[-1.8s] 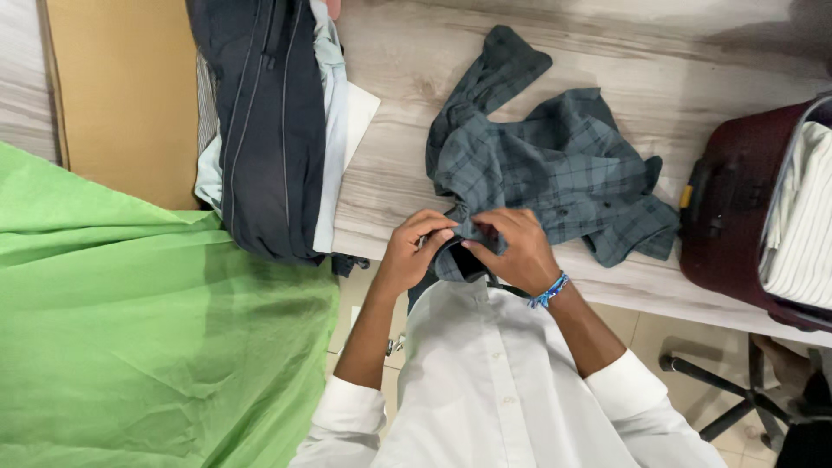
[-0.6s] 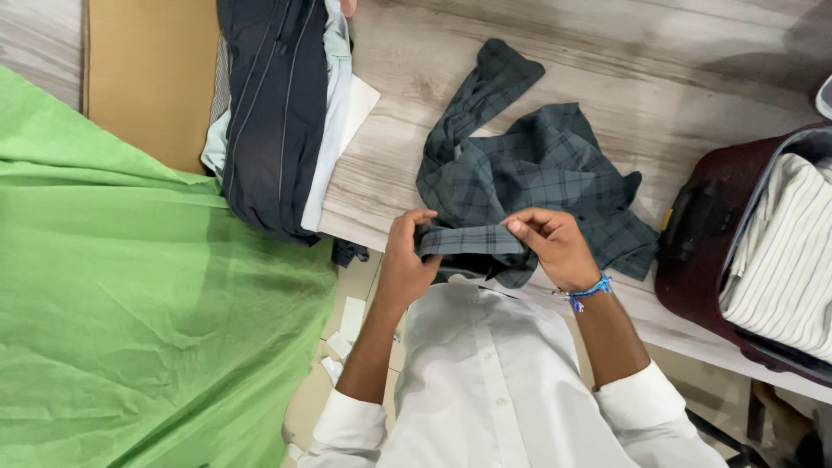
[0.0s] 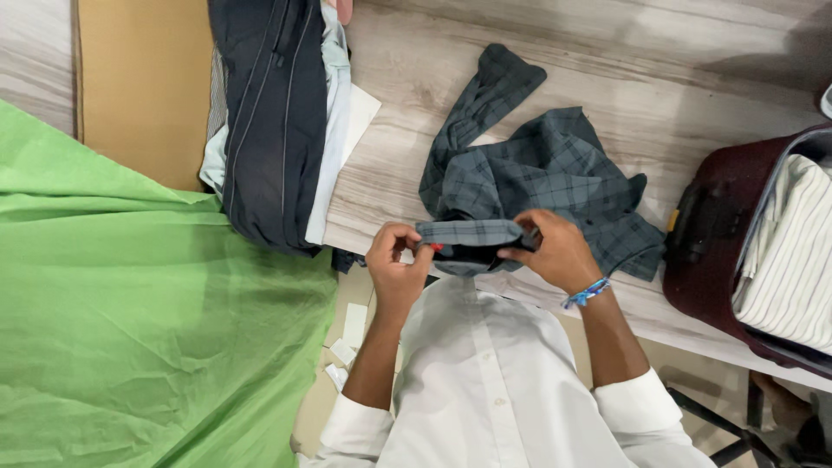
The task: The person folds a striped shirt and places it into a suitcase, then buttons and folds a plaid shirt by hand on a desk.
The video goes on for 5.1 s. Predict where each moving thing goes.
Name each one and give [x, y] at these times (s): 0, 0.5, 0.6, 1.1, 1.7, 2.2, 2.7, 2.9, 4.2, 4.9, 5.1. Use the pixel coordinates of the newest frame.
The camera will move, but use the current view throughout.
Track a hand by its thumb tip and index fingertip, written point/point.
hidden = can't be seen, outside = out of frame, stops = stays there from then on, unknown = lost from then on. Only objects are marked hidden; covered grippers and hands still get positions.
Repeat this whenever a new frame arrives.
dark teal plaid shirt: [526, 182] [524, 179] [522, 184] [523, 173] [535, 190] [547, 189] [690, 163] [590, 157] [507, 211] [480, 183] [469, 188]
left hand: [425, 243]/[416, 238] [436, 239]/[436, 220] [428, 234]/[418, 223] [418, 220]/[415, 205] [543, 259]/[555, 244] [507, 216]/[498, 185] [520, 112]/[520, 105] [490, 164]/[491, 167] [498, 228]/[499, 189] [398, 179]/[403, 197] [389, 177]/[393, 198]
right hand: [509, 253]/[520, 227] [512, 259]/[521, 256] [518, 233]/[517, 238] [535, 220]/[532, 201] [502, 243]/[502, 224] [534, 224]/[555, 169] [639, 137]/[701, 57] [595, 191]/[656, 122] [536, 232]/[537, 214] [561, 240]/[566, 204] [515, 248]/[531, 197]

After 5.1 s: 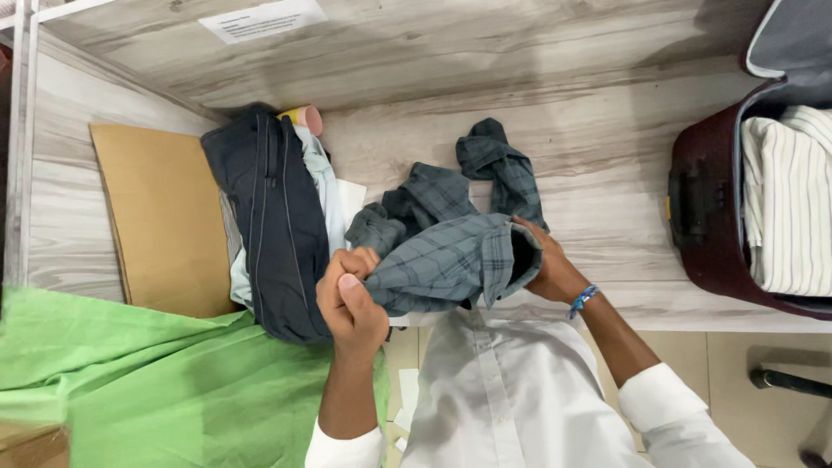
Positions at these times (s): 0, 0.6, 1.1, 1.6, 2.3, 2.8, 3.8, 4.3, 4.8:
dark teal plaid shirt: [439, 244] [410, 258] [403, 269] [391, 275] [392, 273] [390, 278] [448, 249] [504, 229] [637, 206]
left hand: [347, 276]/[363, 285] [219, 311]/[240, 315] [251, 336]/[266, 361] [206, 369]/[236, 376] [179, 348]/[207, 369] [178, 335]/[209, 354] [314, 274]/[307, 268] [472, 154]/[447, 151] [488, 3]/[487, 9]
right hand: [513, 276]/[508, 226] [530, 263]/[542, 251] [507, 293]/[489, 283] [463, 288]/[461, 283] [517, 290]/[513, 267] [513, 253]/[523, 242] [610, 271]/[602, 243] [717, 255]/[708, 258] [688, 348]/[708, 343]

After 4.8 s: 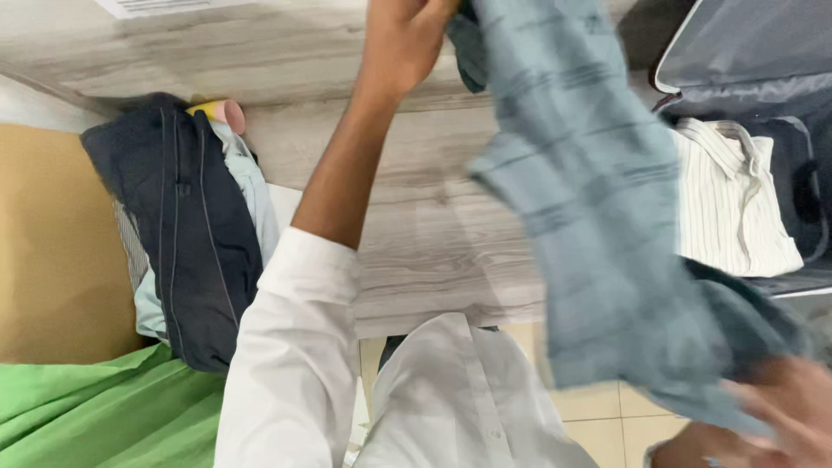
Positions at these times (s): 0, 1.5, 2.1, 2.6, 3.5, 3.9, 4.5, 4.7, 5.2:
dark teal plaid shirt: [605, 214] [417, 218] [430, 218] [424, 218] [423, 229] [428, 226] [419, 218] [427, 219] [438, 217]
left hand: outside [339, 293]/[319, 255] [369, 328]/[335, 293] [300, 273]/[279, 274] [277, 166]/[267, 156] [295, 156]/[281, 161] [287, 263]/[261, 267] [275, 262]/[260, 273] [294, 287]/[288, 287]
right hand: [653, 346]/[667, 339] [529, 333]/[530, 325] [587, 327]/[594, 325] [545, 269]/[569, 256] [532, 160]/[546, 162] [568, 144]/[572, 144] [503, 225]/[524, 198] [519, 215]/[542, 188] [522, 264]/[546, 237]

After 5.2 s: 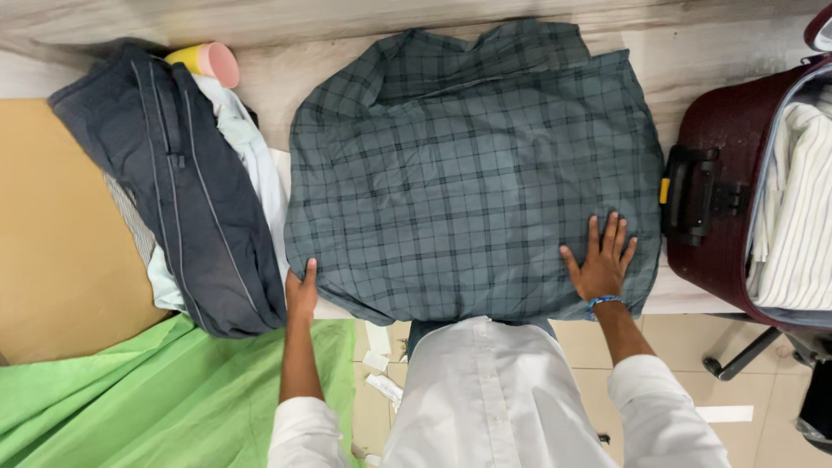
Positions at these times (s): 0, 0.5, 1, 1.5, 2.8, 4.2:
left hand: [312, 261]/[307, 257] [364, 298]/[339, 305] [323, 324]/[314, 310] [349, 321]/[354, 311] [389, 306]/[380, 303] [383, 289]/[375, 280]
right hand: [563, 249]/[596, 218] [558, 270]/[594, 240] [560, 290]/[592, 254] [607, 316]/[604, 303] [514, 295]/[514, 280] [627, 273]/[634, 237]

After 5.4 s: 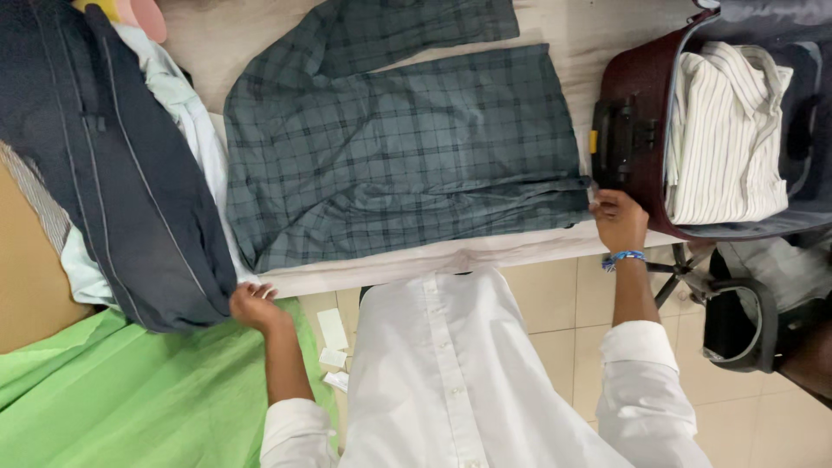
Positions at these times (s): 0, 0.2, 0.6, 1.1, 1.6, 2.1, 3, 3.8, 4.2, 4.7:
left hand: [242, 284]/[246, 282] [279, 234]/[266, 231] [343, 174]/[343, 171] [360, 208]/[358, 202] [317, 192]/[304, 179] [270, 258]/[270, 251] [548, 198]/[549, 194] stops
right hand: [594, 205]/[600, 195] [551, 226]/[558, 210] [547, 225]/[545, 222] [547, 224]/[548, 221] [531, 230]/[534, 220] [544, 220]/[549, 214] [564, 216]/[567, 211] [550, 210]/[555, 205] stops

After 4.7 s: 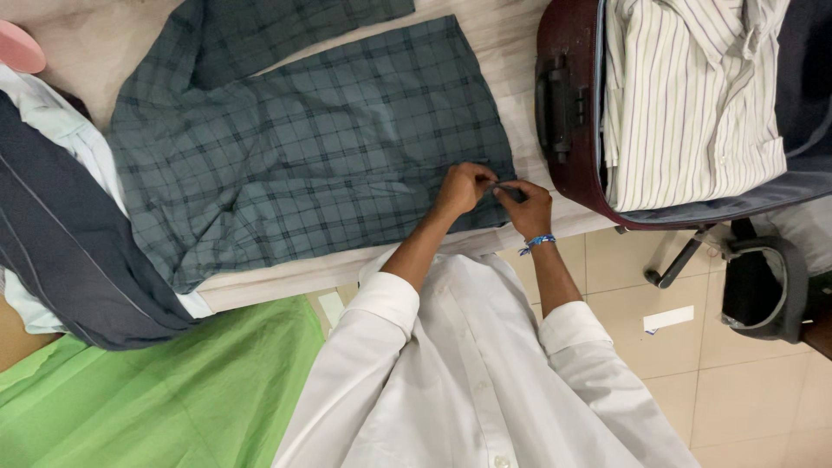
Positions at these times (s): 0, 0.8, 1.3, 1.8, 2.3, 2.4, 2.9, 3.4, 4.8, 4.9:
dark teal plaid shirt: [309, 149] [310, 149] [308, 151] [305, 150] [309, 152] [309, 150] [312, 146] [309, 151] [270, 174] [288, 186]
left hand: [490, 182]/[494, 177] [491, 185]/[491, 179] [490, 185]/[492, 180] [488, 183]/[490, 171] [488, 182]/[486, 171] [488, 183]/[487, 173] [490, 186]/[480, 178] [480, 194]/[469, 179] [152, 196]/[208, 177] [161, 182]/[209, 171]
right hand: [497, 191]/[502, 185] [498, 191]/[500, 188] [500, 188]/[496, 187] [500, 186]/[511, 181] [497, 189]/[499, 186] [497, 188]/[498, 187] [500, 189]/[500, 188] [496, 194]/[502, 187] [323, 239]/[293, 244] [343, 279]/[317, 287]

